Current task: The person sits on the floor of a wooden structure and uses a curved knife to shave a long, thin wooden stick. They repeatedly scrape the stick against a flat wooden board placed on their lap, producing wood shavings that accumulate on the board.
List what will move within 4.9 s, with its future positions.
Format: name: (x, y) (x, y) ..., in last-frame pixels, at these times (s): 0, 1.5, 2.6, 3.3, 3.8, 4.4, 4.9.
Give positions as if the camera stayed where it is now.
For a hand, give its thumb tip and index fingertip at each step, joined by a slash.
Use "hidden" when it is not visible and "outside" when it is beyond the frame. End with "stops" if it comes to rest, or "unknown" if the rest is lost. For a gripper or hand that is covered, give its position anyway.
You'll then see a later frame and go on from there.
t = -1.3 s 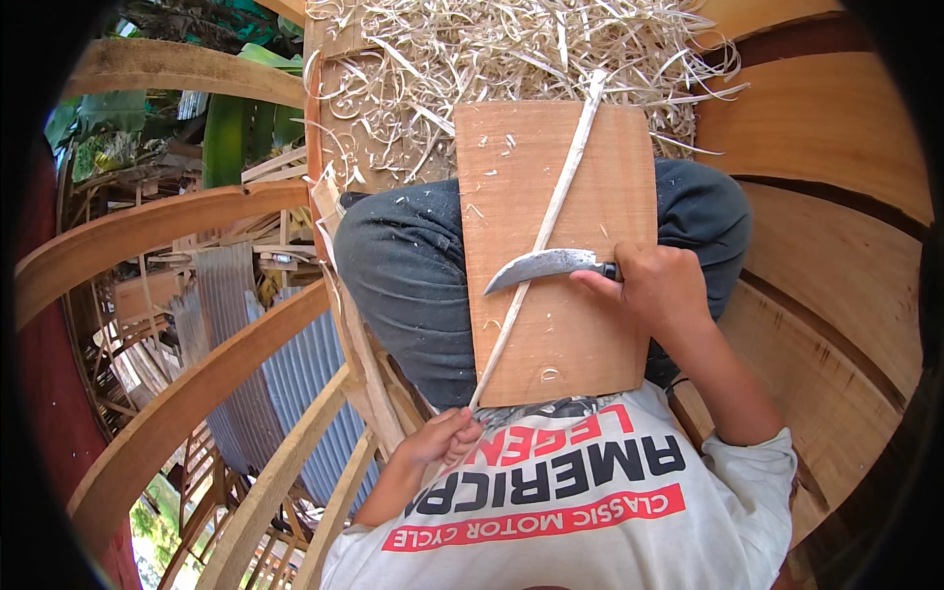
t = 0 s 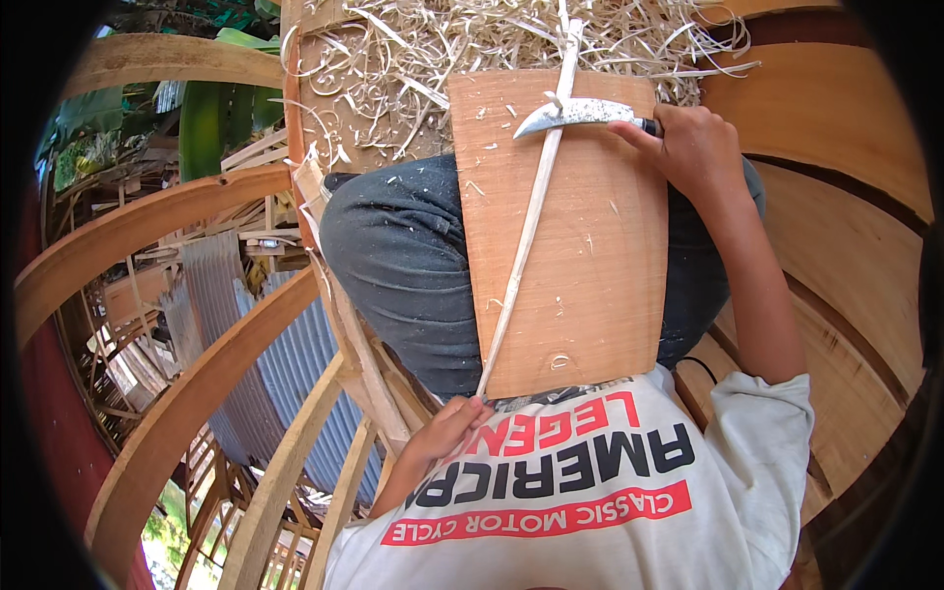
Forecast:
curved knife with dark handle: (593, 112) (579, 74) (569, 217) (719, 21) (590, 146) (597, 117) (654, 22)
long thin wooden stick: (533, 215) (527, 215) (527, 210) (569, 226) (545, 216) (536, 218) (558, 216)
left hand: (477, 393)/(469, 431) (479, 404)/(489, 428) (470, 405)/(476, 430) (480, 407)/(483, 424) stops
right hand: (611, 127)/(671, 140) (613, 95)/(667, 110) (591, 239)/(648, 239) (726, 45)/(758, 92) (610, 165)/(670, 175) (620, 135)/(678, 158) (677, 42)/(716, 72)

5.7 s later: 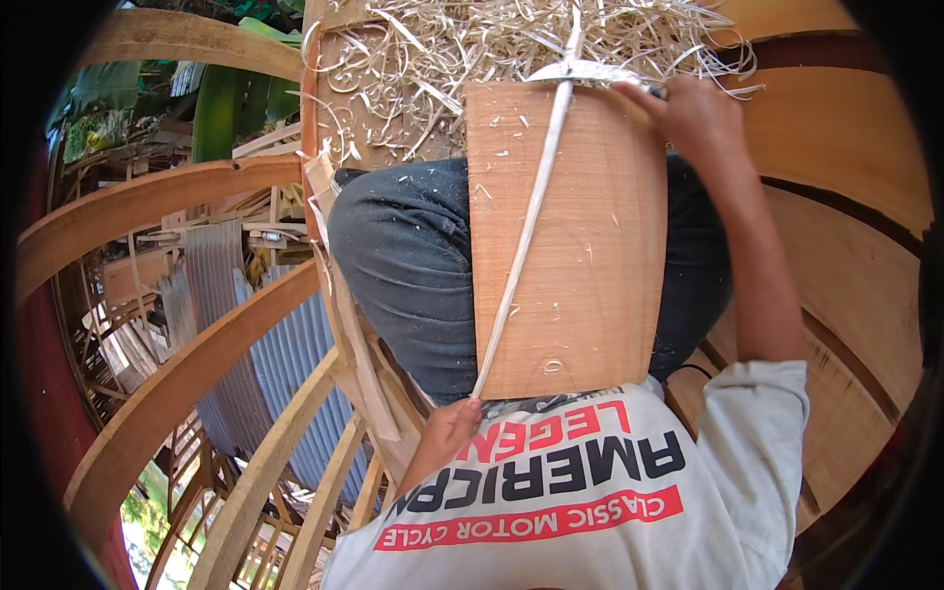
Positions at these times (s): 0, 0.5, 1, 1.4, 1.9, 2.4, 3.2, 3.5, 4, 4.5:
curved knife with dark handle: (602, 72) (699, 44) (661, 101) (681, 109) (682, 94) (720, 260) (583, 361) (584, 358) (566, 355) (546, 368)
long thin wooden stick: (535, 204) (503, 212) (458, 233) (531, 224) (549, 233) (660, 317) (689, 324) (679, 317) (685, 322) (671, 328)
left hand: (474, 400)/(477, 428) (459, 405)/(464, 433) (471, 429)/(459, 427) (464, 413)/(466, 436) (499, 435)/(469, 424) (524, 421)/(505, 410) (530, 424)/(533, 401) (542, 411)/(536, 393) (548, 409)/(549, 383) (525, 414)/(530, 396)
right hand: (609, 98)/(672, 125) (710, 68)/(744, 114) (679, 138)/(717, 179) (689, 140)/(719, 184) (695, 133)/(719, 174) (676, 303)/(697, 328) (603, 404)/(617, 387) (608, 410)/(618, 387) (588, 405)/(609, 390) (588, 412)/(585, 384)

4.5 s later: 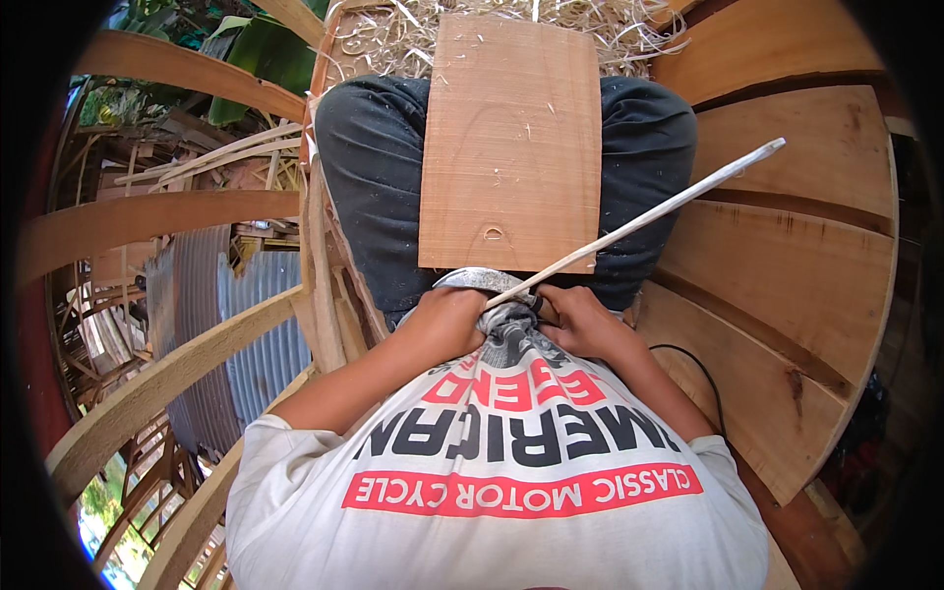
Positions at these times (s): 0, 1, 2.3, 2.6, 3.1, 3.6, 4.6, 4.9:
curved knife with dark handle: (497, 280) (681, 164) (487, 48) outside (481, 28) outside outside outside
long thin wooden stick: (619, 233) (503, 103) (450, 93) (453, 98) (453, 95) (458, 91) (441, 89) (450, 88)
left hand: (475, 328)/(482, 312) (394, 259)/(383, 295) (405, 231)/(413, 271) (411, 232)/(406, 274) (417, 226)/(417, 266) (417, 225)/(420, 261) (395, 224)/(403, 265) (399, 233)/(407, 266)
right hand: (544, 332)/(538, 300) (643, 200)/(655, 227) (504, 54)/(550, 61) (533, 4)/(575, 32) (496, 27)/(547, 42) outside/(616, 1) outside outside/(547, 10)

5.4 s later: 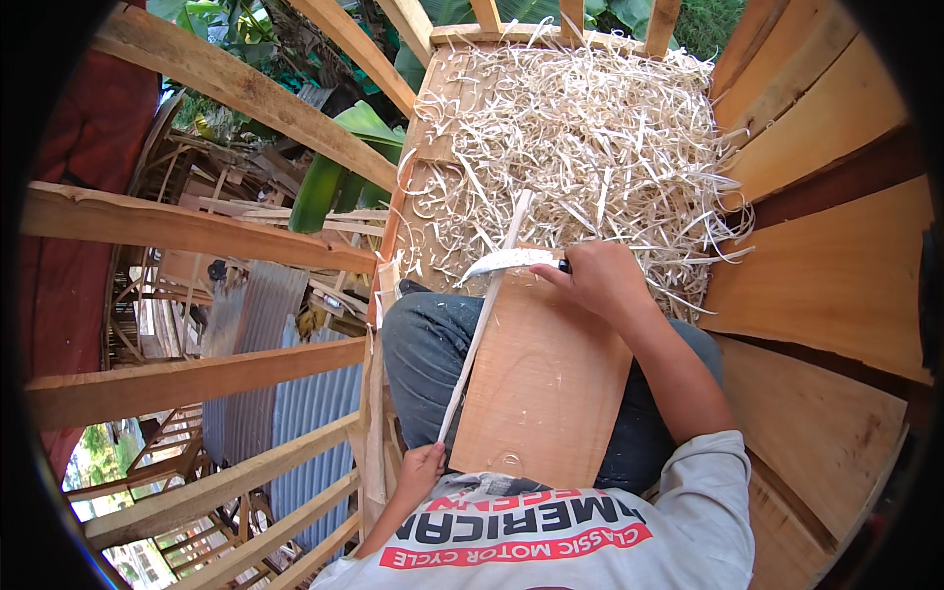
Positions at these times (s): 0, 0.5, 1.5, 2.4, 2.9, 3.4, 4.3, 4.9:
curved knife with dark handle: (524, 258) (531, 225) (516, 262) (541, 222) (610, 158) (531, 208) (538, 205) (530, 203)
right hand: (536, 271)/(584, 279) (540, 235)/(589, 243) (532, 268)/(582, 272) (548, 254)/(602, 252) (609, 185)/(642, 216) (537, 225)/(589, 236) (545, 227)/(580, 236) (540, 237)/(579, 245)

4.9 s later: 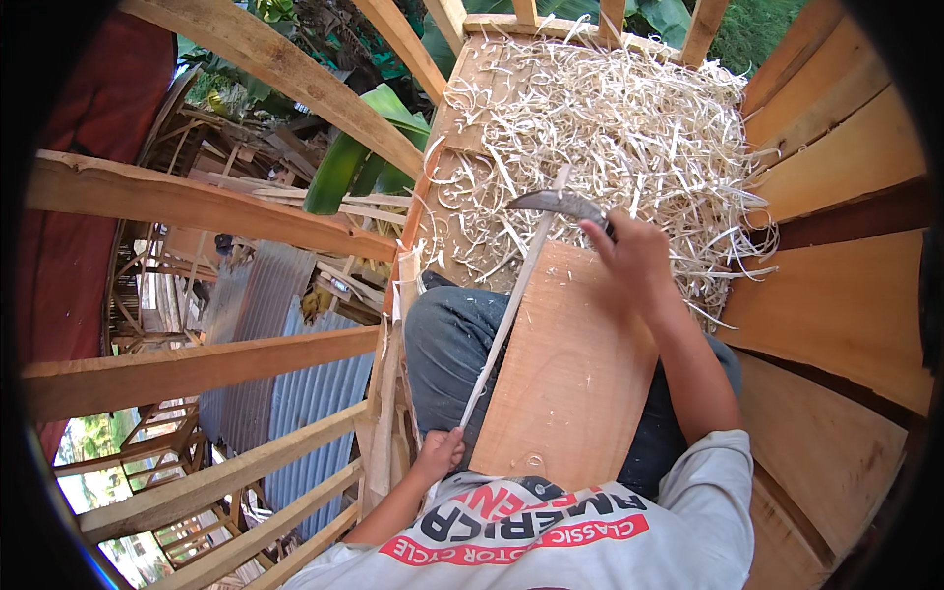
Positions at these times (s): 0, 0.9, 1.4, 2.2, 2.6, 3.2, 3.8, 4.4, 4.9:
curved knife with dark handle: (569, 205) (553, 235) (564, 232) (708, 149) (530, 337) (579, 234) (585, 248) (556, 313) (598, 242)
long thin wooden stick: (515, 301) (510, 300) (519, 303) (545, 307) (547, 309) (541, 310) (546, 312) (553, 308) (562, 311)
left hand: (457, 428)/(447, 457) (455, 427)/(445, 456) (459, 428)/(453, 458) (474, 431)/(473, 457) (477, 434)/(473, 455) (483, 430)/(481, 447) (485, 426)/(482, 449) (483, 428)/(481, 452) (483, 431)/(476, 455)
right hand: (578, 241)/(614, 252) (575, 242)/(607, 251) (580, 251)/(604, 265) (710, 176)/(722, 219) (549, 341)/(595, 333) (588, 251)/(638, 255) (600, 293)/(621, 290) (606, 316)/(601, 322) (612, 300)/(607, 303)

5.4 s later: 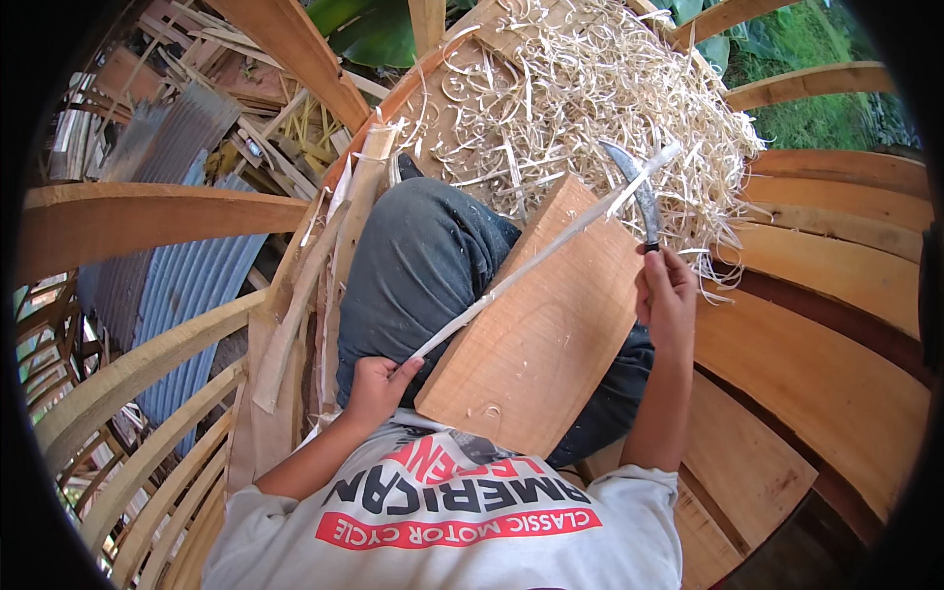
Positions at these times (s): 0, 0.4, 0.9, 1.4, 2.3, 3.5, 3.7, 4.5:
curved knife with dark handle: (643, 195) (665, 185) (687, 219) (560, 263) (750, 215) (653, 241) (643, 256) (578, 258)
long thin wooden stick: (544, 254) (545, 252) (542, 252) (530, 241) (536, 253) (516, 252) (502, 250) (510, 251)
left hand: (418, 362)/(400, 389) (416, 365)/(398, 390) (415, 364)/(398, 389) (404, 358)/(392, 390) (406, 363)/(390, 398) (392, 370)/(384, 401) (387, 369)/(384, 398) (394, 379)/(400, 387)
right hand: (645, 259)/(631, 259) (656, 252)/(640, 253) (669, 268)/(657, 265) (587, 303)/(600, 293) (732, 235)/(719, 253) (648, 254)/(656, 289) (643, 276)/(649, 309) (590, 287)/(622, 317)

